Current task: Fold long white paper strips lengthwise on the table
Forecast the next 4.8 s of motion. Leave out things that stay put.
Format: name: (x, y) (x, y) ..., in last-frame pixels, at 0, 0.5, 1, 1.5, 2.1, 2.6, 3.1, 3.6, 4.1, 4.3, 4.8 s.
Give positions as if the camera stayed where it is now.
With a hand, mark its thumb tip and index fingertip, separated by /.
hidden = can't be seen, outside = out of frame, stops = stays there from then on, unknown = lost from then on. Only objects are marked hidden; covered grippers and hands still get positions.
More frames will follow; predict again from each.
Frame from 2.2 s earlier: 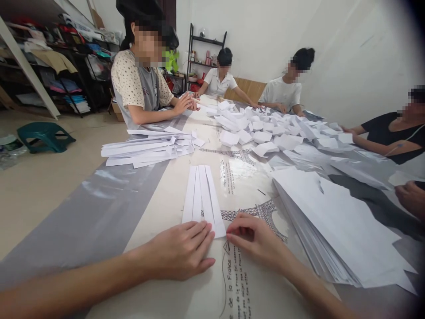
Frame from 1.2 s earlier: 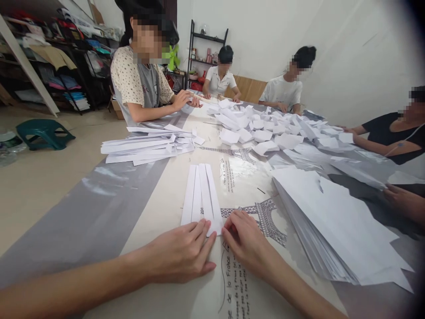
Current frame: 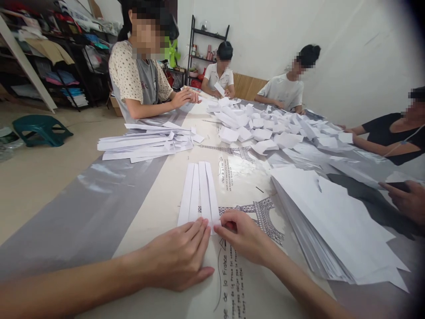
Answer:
left hand: (214, 272)/(213, 230) (213, 270)/(216, 232) (215, 263)/(214, 233) (216, 264)/(218, 232) (215, 263)/(221, 237) (215, 265)/(222, 236) (212, 252)/(219, 237) (206, 248)/(216, 243) (207, 243)/(207, 244) (205, 243)/(200, 248) (203, 239)/(212, 239)
right hand: (217, 225)/(236, 232) (219, 223)/(231, 235) (223, 225)/(226, 236) (225, 225)/(226, 234) (228, 226)/(229, 236) (228, 230)/(230, 237) (227, 228)/(228, 235) (227, 230)/(219, 234) (229, 227)/(231, 244) (228, 228)/(228, 245) (224, 232)/(224, 244)

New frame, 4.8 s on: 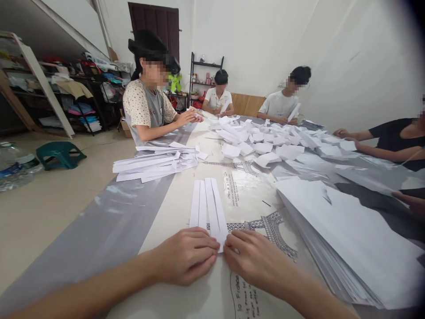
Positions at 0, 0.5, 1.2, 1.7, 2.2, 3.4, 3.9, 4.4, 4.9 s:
folded white paper strip: (215, 212) (222, 213) (218, 219) (213, 222) (203, 198) (157, 162) (153, 164) stops
folded white paper strip: (198, 214) (198, 214) (198, 214) (198, 214) (198, 214) (198, 214) (196, 218) (202, 226) (204, 239)
long white paper sheet: hidden hidden hidden hidden hidden (311, 204) (302, 202) (249, 202) (238, 221)
left hand: (214, 258)/(223, 258) (208, 246)/(216, 249) (206, 248)/(212, 253) (179, 200)/(185, 199) (171, 187)/(169, 193) (147, 174)/(150, 167) (185, 221)/(198, 204) (198, 231)/(208, 207) (235, 228)/(223, 243)
right hand: (234, 251)/(235, 263) (230, 248)/(222, 258) (229, 251)/(226, 262) (248, 241)/(240, 251) (245, 200)/(245, 208) (302, 203)/(303, 213) (277, 197)/(269, 192) (256, 204)/(261, 223) (251, 200)/(239, 198)

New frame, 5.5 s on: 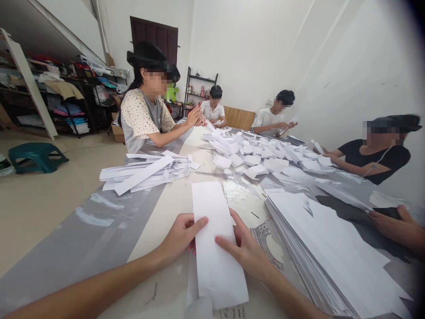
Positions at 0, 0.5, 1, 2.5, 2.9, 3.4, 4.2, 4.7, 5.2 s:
long white paper sheet: (216, 237) (216, 234) (215, 233) (206, 228) (209, 228) (216, 230) (216, 227) (213, 231) (216, 228)
left hand: (210, 217)/(201, 238) (212, 220)/(202, 240) (209, 218)/(199, 238) (208, 216)/(202, 237) (204, 210)/(197, 231) (211, 218)/(211, 232) (196, 205)/(212, 222) (206, 211)/(203, 228) (205, 209)/(201, 225)
right hand: (218, 234)/(218, 209) (222, 224)/(221, 208) (225, 225)/(221, 208) (209, 253)/(208, 216) (231, 222)/(218, 207) (226, 224)/(217, 209) (218, 228)/(222, 249) (216, 234)/(221, 256) (222, 238)/(218, 243)

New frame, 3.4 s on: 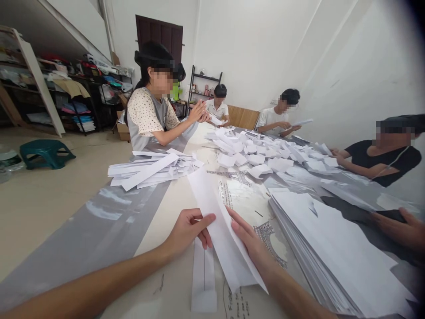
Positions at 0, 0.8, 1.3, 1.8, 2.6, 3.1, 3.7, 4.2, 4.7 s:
long white paper sheet: (220, 226) (221, 223) (218, 226) (221, 223) (227, 231) (229, 232) (227, 231) (228, 229) (221, 230)
left hand: (216, 214)/(216, 227) (201, 201)/(216, 218) (211, 207)/(208, 224) (210, 205)/(206, 221) (214, 209)/(213, 222) (202, 197)/(194, 209) (201, 197)/(199, 203) (200, 198)/(196, 203) (194, 202)/(194, 195)
right hand: (231, 219)/(221, 206) (223, 224)/(226, 244) (221, 230)/(226, 251) (227, 234)/(222, 238) (226, 239)/(228, 245) (226, 238)/(229, 244) (226, 239)/(227, 241) (230, 235)/(225, 221) (226, 242)/(212, 225)

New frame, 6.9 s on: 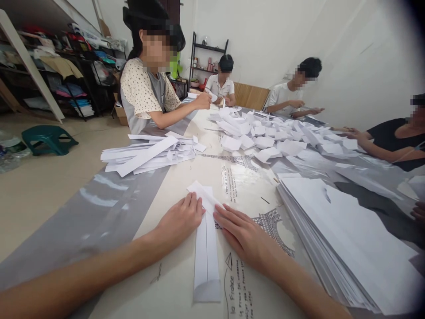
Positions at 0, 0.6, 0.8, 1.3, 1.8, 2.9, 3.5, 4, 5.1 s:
left hand: (198, 210)/(202, 201) (195, 211)/(198, 208) (191, 210)/(200, 205) (190, 210)/(200, 206) (191, 207)/(198, 206) (200, 195)/(201, 191) (200, 194)/(202, 184) (200, 195)/(202, 183) (200, 195)/(206, 183)

